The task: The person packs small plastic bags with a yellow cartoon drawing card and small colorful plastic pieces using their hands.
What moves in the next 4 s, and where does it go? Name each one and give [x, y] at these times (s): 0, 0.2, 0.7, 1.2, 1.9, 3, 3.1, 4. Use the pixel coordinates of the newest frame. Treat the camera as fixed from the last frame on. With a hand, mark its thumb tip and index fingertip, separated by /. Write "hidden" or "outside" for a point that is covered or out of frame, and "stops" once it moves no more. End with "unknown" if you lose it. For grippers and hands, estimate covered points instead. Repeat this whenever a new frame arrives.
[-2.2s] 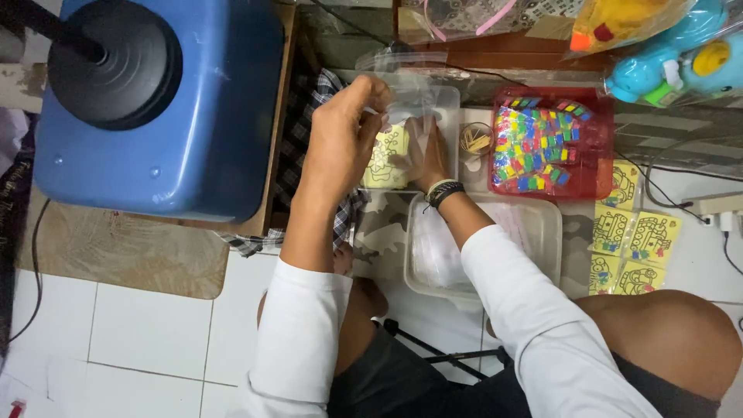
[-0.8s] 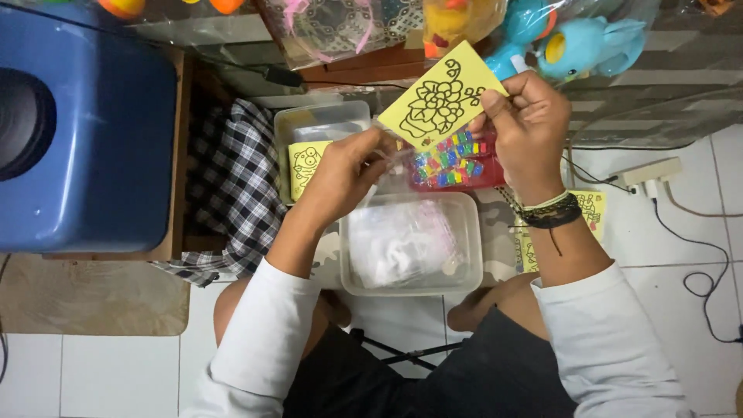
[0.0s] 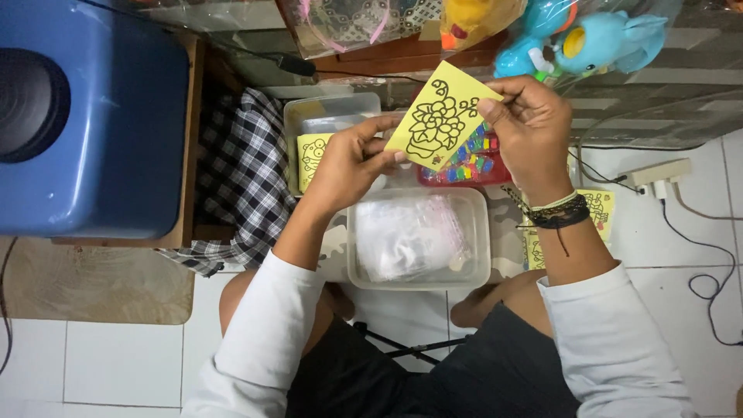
clear zip plastic bag: [420, 151] [422, 146] [424, 152] [415, 162] [413, 113] [396, 108] [398, 104] [428, 128]
yellow flower drawing card: [441, 117] [431, 130] [420, 164] [402, 187] [402, 136] [387, 131] [391, 129] [418, 144]
strip of colorful pieces: hidden hidden hidden hidden hidden [482, 127] [492, 103] [459, 107]
left hand: [400, 157]/[403, 122] [404, 157]/[405, 126] [413, 156]/[413, 129] [411, 151]/[408, 116] [390, 153]/[389, 129] [384, 148]/[380, 134] [383, 147]/[384, 128] [408, 162]/[409, 144]
right hand: [481, 106]/[485, 91] [464, 114]/[466, 101] [447, 130]/[442, 130] [429, 172]/[428, 162] [487, 97]/[485, 95] [489, 121]/[483, 118] [502, 97]/[503, 78] [471, 108]/[462, 104]

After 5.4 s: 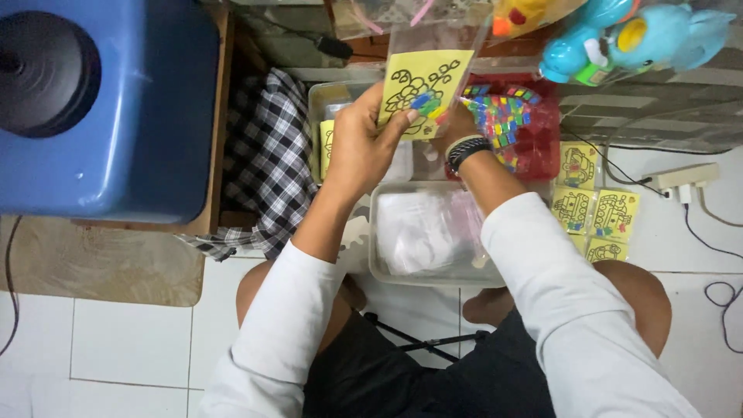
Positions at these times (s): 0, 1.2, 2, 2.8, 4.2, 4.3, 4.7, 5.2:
clear zip plastic bag: [428, 72] [433, 73] [479, 99] [468, 103] [463, 113] [464, 118] [477, 121] [467, 115]
yellow flower drawing card: [421, 94] [424, 95] [464, 124] [462, 122] [457, 142] [459, 147] [466, 149] [461, 140]
strip of colorful pieces: [428, 107] [433, 107] [465, 135] [474, 137] [458, 161] [462, 169] [463, 175] [455, 163]
wooden toothpick: hidden [497, 91] [533, 94] [496, 124] [484, 150] [485, 156] [485, 165] [484, 152]
left hand: [418, 112]/[413, 96] [412, 116]/[411, 96] [447, 142]/[454, 123] [452, 144]/[454, 126] [423, 100]/[416, 69] [424, 97]/[408, 49] [465, 129]/[473, 104] [447, 123]/[455, 99]
right hand: [431, 128]/[434, 118] [520, 83]/[530, 78] [559, 88]/[563, 82] [563, 69]/[571, 17] [494, 100]/[491, 116] [497, 95]/[494, 115] [511, 97]/[506, 121] [489, 130]/[494, 105]

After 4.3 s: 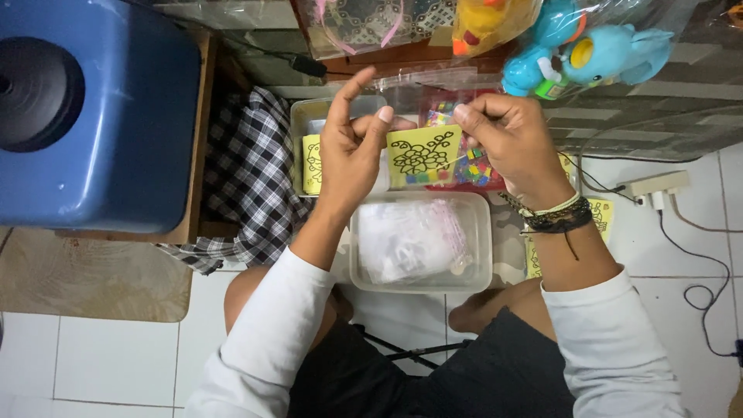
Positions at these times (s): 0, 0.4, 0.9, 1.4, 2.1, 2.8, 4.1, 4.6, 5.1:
clear zip plastic bag: [426, 130] [437, 132] [429, 127] [429, 136] [427, 153] [427, 145] [594, 198] [585, 213] [585, 214]
yellow flower drawing card: [423, 157] [429, 159] [424, 150] [429, 148] [426, 155] [425, 145] [594, 198] [585, 213] [585, 214]
strip of colorful pieces: [427, 178] [428, 183] [421, 172] [426, 165] [427, 176] [429, 175] [589, 216] [587, 227] [583, 229]
left hand: [387, 112]/[370, 69] [426, 140]/[430, 118] [411, 135]/[415, 113] [413, 138]/[417, 118] [411, 136]/[407, 133] [404, 132]/[397, 124] [412, 211]/[416, 195] [396, 238]/[396, 223] [391, 239]/[392, 222]
right hand: [455, 108]/[454, 127] [468, 110]/[465, 132] [451, 141]/[453, 117] [457, 140]/[456, 120] [454, 137]/[458, 138] [451, 139]/[459, 133] [616, 204]/[619, 200] [610, 214]/[607, 212] [612, 213]/[618, 206]

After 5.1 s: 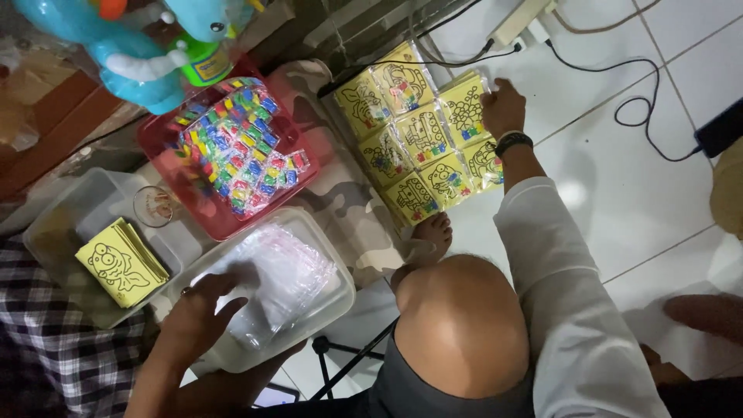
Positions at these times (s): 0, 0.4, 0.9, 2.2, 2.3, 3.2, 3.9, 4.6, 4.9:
clear zip plastic bag: [467, 111] [456, 122] stops
yellow flower drawing card: [467, 111] [456, 122] stops
clear zip plastic bag: hidden [256, 271] [264, 275] [106, 285] [85, 288] [90, 304] [111, 290] outside outside
yellow fish drawing card: [120, 264] [120, 264] [120, 264] [120, 264] [120, 264] [120, 264] [120, 264] [120, 264] [154, 261]
left hand: [241, 305]/[237, 282] [257, 303]/[244, 266] [245, 290]/[243, 291] [104, 306]/[115, 287] [96, 310]/[112, 294] [114, 330]/[110, 328] [120, 323]/[116, 306] outside outside
right hand: [491, 97]/[497, 82] [467, 75]/[466, 68] [191, 276]/[158, 248] [103, 280]/[95, 265] [85, 289]/[63, 242] [88, 292]/[87, 285] [117, 283]/[112, 280] [141, 246]/[132, 224] [137, 221]/[131, 207]

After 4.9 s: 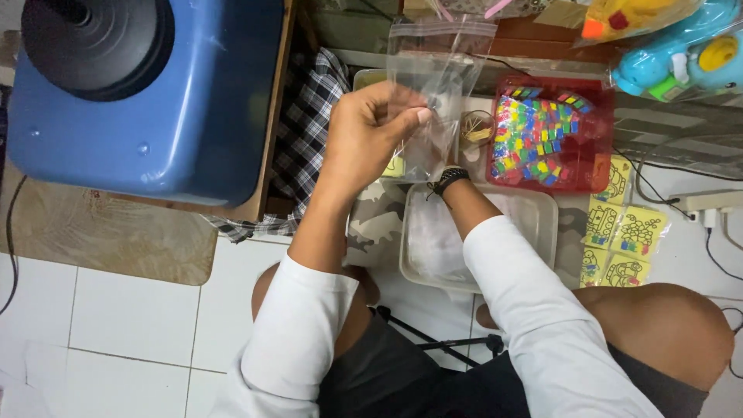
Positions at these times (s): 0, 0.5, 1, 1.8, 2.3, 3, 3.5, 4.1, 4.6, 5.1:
clear zip plastic bag: [433, 87] [431, 87] [434, 87] [468, 82] [549, 162] [546, 173] [544, 167] [543, 169] [519, 129] [514, 122]
yellow fish drawing card: [394, 160] [391, 160] [393, 160] [562, 148] outside [672, 119] [609, 149] [551, 190] [520, 155] [518, 152]
left hand: [421, 116]/[424, 103] [422, 117]/[422, 106] [424, 118]/[423, 106] [454, 121]/[451, 119] [515, 181]/[516, 176] [522, 189]/[523, 183] [522, 184]/[521, 171] [525, 177]/[522, 168] [486, 159]/[492, 140] [486, 155]/[493, 142]
right hand: [412, 125]/[412, 113] [415, 133]/[412, 120] [410, 126]/[407, 112] [594, 131]/[601, 124] outside [667, 124]/[697, 90] [630, 132]/[644, 117] [554, 176]/[559, 164] [594, 126]/[598, 124] [536, 176]/[536, 171]

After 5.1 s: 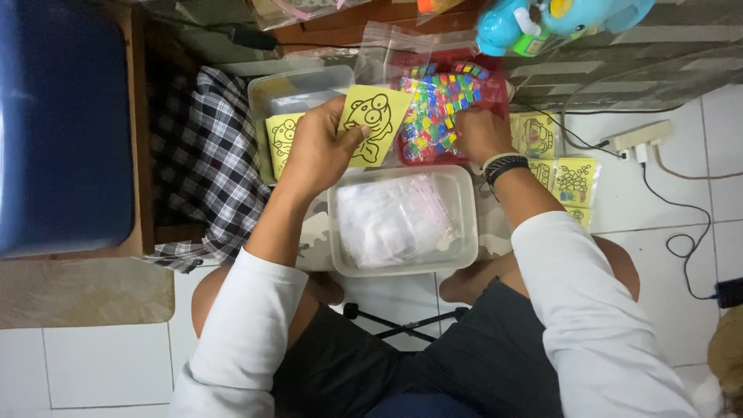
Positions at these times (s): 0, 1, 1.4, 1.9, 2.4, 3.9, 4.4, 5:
clear zip plastic bag: [383, 95] [422, 114] [414, 115] [414, 114] [345, 59] [355, 69] [403, 103] [411, 109]
yellow fish drawing card: [373, 125] [409, 139] [406, 139] [407, 139] [346, 87] [352, 96] [397, 127] [403, 133]
strip of colorful pieces: hidden [456, 82] [443, 87] [424, 124] [360, 93] [362, 101] [403, 133] [408, 139]
wooden toothpick: hidden hidden hidden hidden hidden [425, 72] [473, 38] [437, 83]
left hand: [365, 132]/[370, 119] [396, 145]/[400, 137] [394, 147]/[400, 134] [397, 147]/[401, 139] [346, 97]/[348, 79] [347, 105]/[349, 82] [390, 134]/[399, 120] [393, 142]/[402, 125]
right hand: [460, 140]/[461, 135] [469, 77]/[473, 67] [453, 91]/[453, 72] [441, 101]/[440, 76] [436, 82]/[433, 66] [429, 74]/[432, 68] [510, 24]/[540, 8] [460, 74]/[463, 65]

